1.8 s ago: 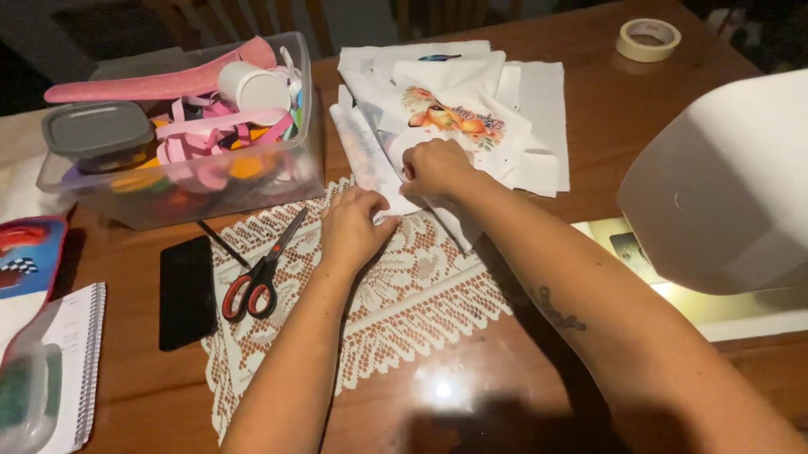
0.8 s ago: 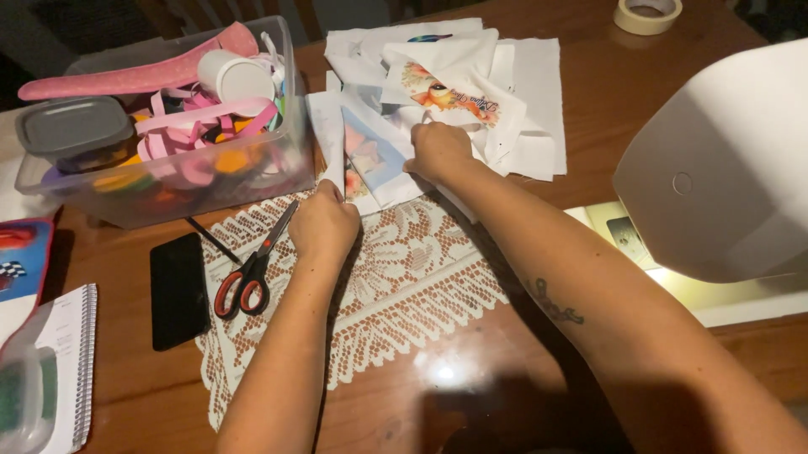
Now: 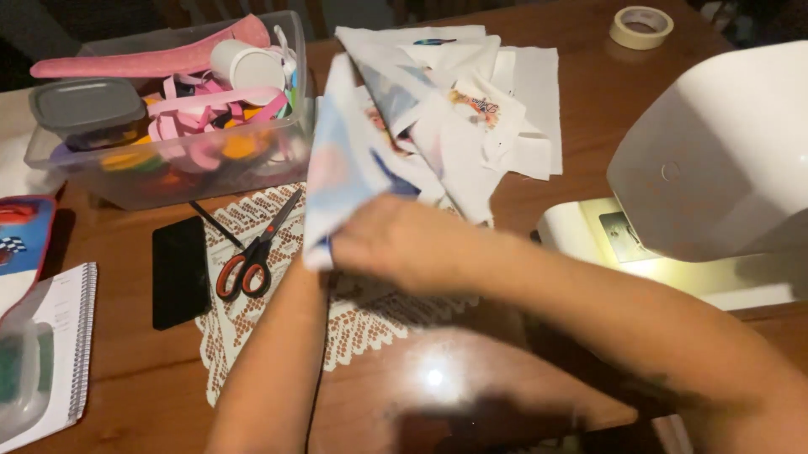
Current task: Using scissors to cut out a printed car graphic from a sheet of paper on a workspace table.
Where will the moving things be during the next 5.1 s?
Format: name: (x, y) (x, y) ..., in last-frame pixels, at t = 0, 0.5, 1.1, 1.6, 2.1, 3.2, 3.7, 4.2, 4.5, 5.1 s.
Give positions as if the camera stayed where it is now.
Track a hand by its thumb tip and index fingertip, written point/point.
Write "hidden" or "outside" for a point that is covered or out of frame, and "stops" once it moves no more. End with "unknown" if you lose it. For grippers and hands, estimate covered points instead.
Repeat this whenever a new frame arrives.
fabric square with red car Noah print: (353, 177) (416, 333) (445, 327) (439, 318) (425, 302) (417, 356) (415, 350) (420, 343) stops
pile of white printed fabric pieces: (452, 111) (444, 132) (445, 116) (475, 195) (475, 195) (475, 195) (438, 108) (447, 134) stops
left hand: (369, 172)/(368, 155) (408, 189)/(410, 153) (429, 176)/(430, 154) (432, 391)/(429, 341) (435, 316)/(435, 314) (426, 316)/(430, 285) (409, 137)/(393, 139) (402, 185)/(399, 143) (264, 243)/(261, 234) (260, 249)/(229, 250)
right hand: (344, 268)/(323, 260) (483, 418)/(488, 414) (502, 434)/(503, 402) (520, 388)/(516, 372) (486, 280)/(481, 279) (466, 405)/(446, 351) (463, 400)/(439, 354) (480, 367)/(445, 343) (497, 352)/(449, 330) (477, 344)/(443, 330)

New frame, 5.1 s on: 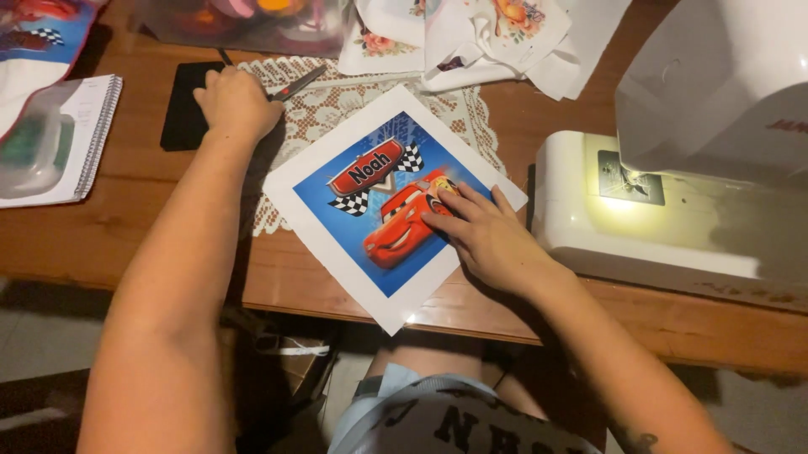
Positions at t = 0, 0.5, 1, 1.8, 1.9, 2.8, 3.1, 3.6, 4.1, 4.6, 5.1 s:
fabric square with red car Noah print: (394, 204) (394, 204) (394, 204) (409, 200) (410, 201) (415, 212) (417, 214) (420, 215) (421, 215) (424, 221) (426, 226)
red and black scissors: (280, 96) (254, 92) (457, 329) (529, 388) (516, 387) (501, 384) (503, 385) (512, 386) (511, 382) (511, 389) (511, 389)
left hand: (281, 104)/(252, 97) (256, 78)/(269, 95) (461, 333)/(457, 310) (404, 310)/(416, 330) (417, 320)/(424, 335) (439, 344)/(442, 351) (445, 348)/(446, 355) (451, 350)/(453, 358) (454, 351)/(459, 354) (462, 361)/(467, 365) (465, 369)/(469, 368)
right hand: (453, 236)/(426, 216) (429, 243)/(416, 216) (458, 369)/(451, 353) (551, 430)/(574, 427) (534, 432)/(558, 431) (515, 427)/(524, 425) (520, 428)/(519, 426) (527, 428)/(566, 428) (526, 427)/(553, 430) (535, 432)/(545, 427) (536, 439)/(575, 435)

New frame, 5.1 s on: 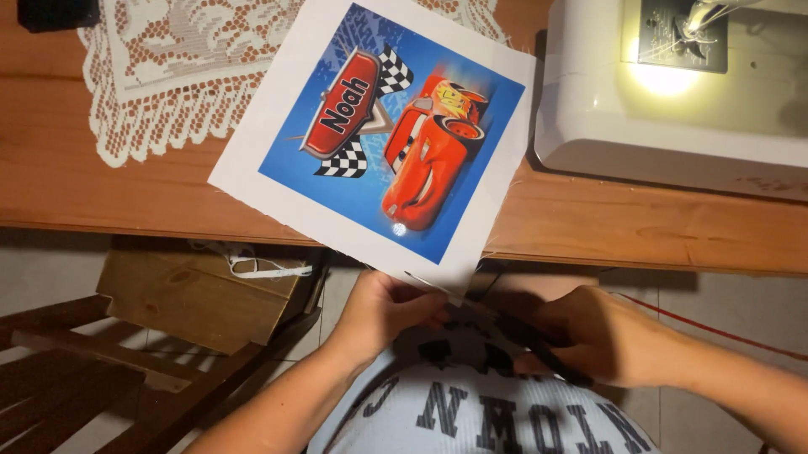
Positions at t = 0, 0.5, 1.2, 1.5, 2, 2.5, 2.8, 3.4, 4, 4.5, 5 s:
fabric square with red car Noah print: (394, 132) (398, 140) (401, 143) (402, 145) (402, 147) (402, 150) (402, 152) (404, 157) (409, 161) stops
red and black scissors: (495, 318) (490, 317) (486, 313) (474, 307) (472, 309) (467, 306) (457, 304) (456, 304) (443, 302) (436, 303) (437, 298)
left hand: (444, 300)/(448, 298) (454, 309)/(457, 309) (432, 296)/(441, 301) (431, 296)/(441, 308) (427, 301)/(432, 314) (436, 301)/(447, 300) (440, 305)/(444, 311) (410, 291)/(426, 305) (411, 296)/(422, 307) (413, 311)/(424, 313) (392, 295)/(396, 295)
right hand: (519, 368)/(561, 361) (512, 366)/(557, 356) (503, 358)/(543, 352) (497, 358)/(527, 345) (495, 361)/(515, 346) (487, 356)/(521, 344) (483, 354)/(520, 341) (481, 357)/(522, 341) (473, 359)/(508, 338) (467, 360)/(509, 337) (467, 351)/(508, 337)

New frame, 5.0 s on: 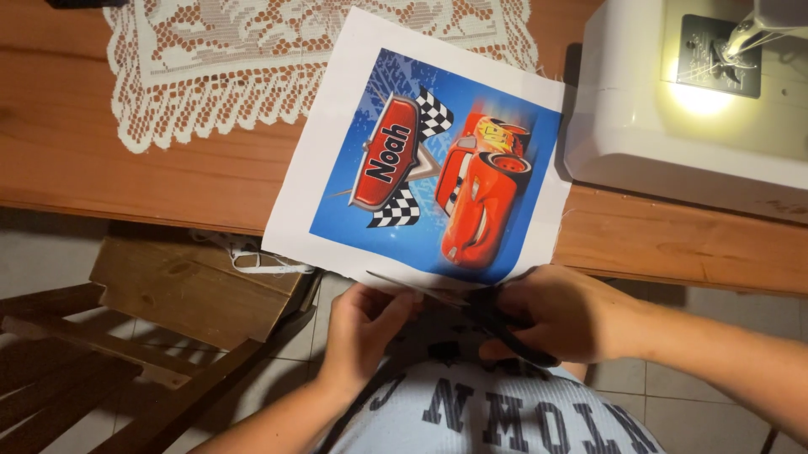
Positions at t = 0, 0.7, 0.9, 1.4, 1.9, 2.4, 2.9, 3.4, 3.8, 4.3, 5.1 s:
red and black scissors: (457, 301) (445, 305) (441, 303) (428, 303) (416, 299) (402, 298) (388, 296) (378, 295) (365, 296) (352, 295) (336, 285)
left hand: (411, 297)/(414, 297) (409, 308)/(417, 320) (413, 308)/(417, 319) (415, 313)/(419, 323) (418, 314)/(415, 322) (425, 317)/(441, 301) (430, 315)/(431, 302) (426, 311)/(423, 277) (421, 305)/(416, 306) (415, 292)/(413, 308) (379, 281)/(374, 276)
right hand: (487, 355)/(528, 344) (472, 357)/(526, 338) (466, 356)/(516, 334) (452, 359)/(503, 330) (440, 357)/(495, 332) (424, 357)/(481, 330) (411, 359)/(469, 327) (396, 360)/(455, 330) (387, 357)/(437, 331) (397, 324)/(423, 328) (391, 311)/(406, 321)

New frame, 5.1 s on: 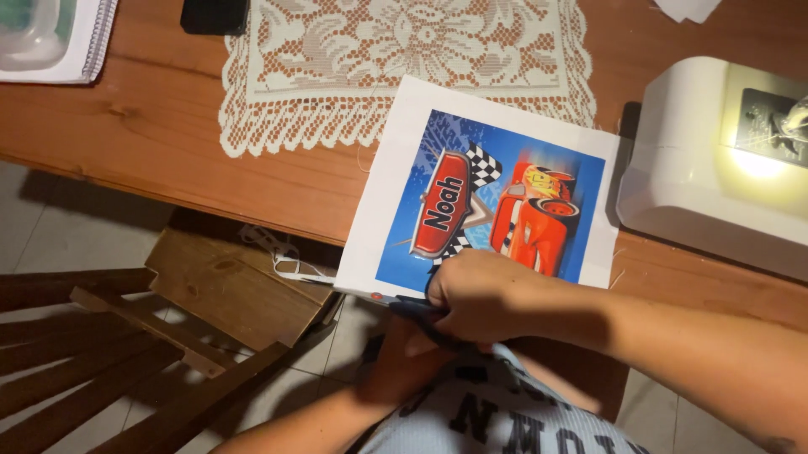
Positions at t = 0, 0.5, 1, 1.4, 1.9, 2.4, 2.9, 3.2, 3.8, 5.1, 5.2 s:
fabric square with red car Noah print: (486, 208) (488, 195) (465, 179) (451, 140) (472, 130) (476, 135) (484, 155) (487, 161) (489, 164) (489, 170) (490, 171)
red and black scissors: (389, 300) (417, 268) (448, 149) (471, 86) (683, 184) (630, 367) (561, 374) (543, 370) (541, 364) stops
left hand: (415, 304)/(410, 299) (377, 284)/(371, 274) (312, 255)/(302, 268) (375, 267)/(396, 280) (413, 263)/(432, 275) (433, 284)/(444, 296) (470, 308)/(473, 321) (488, 318)/(496, 327) (497, 316)/(499, 328) (495, 326)/(499, 341) (484, 321)/(493, 329)
right hand: (438, 331)/(451, 343) (469, 259)/(437, 217) (473, 174)/(472, 134) (504, 141)/(527, 125) (619, 237)/(628, 219) (616, 414)/(628, 404) (564, 424)/(610, 422) (547, 422)/(580, 418) (543, 417)/(594, 414) (540, 409)/(589, 412) (541, 411)/(587, 411)

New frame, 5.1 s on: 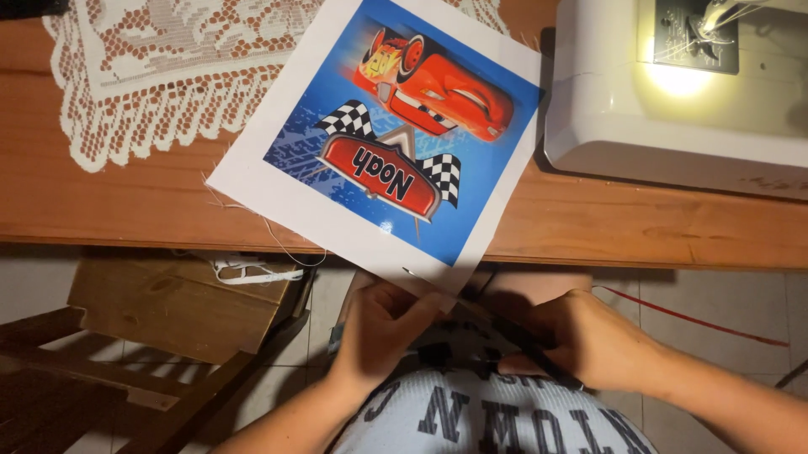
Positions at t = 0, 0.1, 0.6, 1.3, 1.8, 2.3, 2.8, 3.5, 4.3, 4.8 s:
fabric square with red car Noah print: (404, 129) (405, 129) (407, 135) (407, 139) (412, 141) (411, 145) (410, 148) (412, 151) stops
red and black scissors: (492, 322) (492, 322) (481, 316) (473, 315) (473, 315) (467, 314) (462, 313) (457, 312) (442, 307) (441, 308)
left hand: (440, 298)/(447, 312) (428, 295)/(439, 302) (440, 303)/(450, 314) (440, 308)/(452, 311) (421, 299)/(437, 316) (425, 302)/(436, 317) (426, 305)/(447, 315) (402, 299)/(421, 312) (411, 302)/(422, 325) (402, 303)/(417, 313)
right hand: (501, 369)/(549, 361) (503, 370)/(547, 360) (499, 369)/(492, 333) (487, 366)/(511, 353) (484, 373)/(504, 354) (478, 369)/(474, 334) (478, 362)/(515, 353) (468, 364)/(504, 347) (455, 366)/(501, 347) (454, 357)/(497, 342)

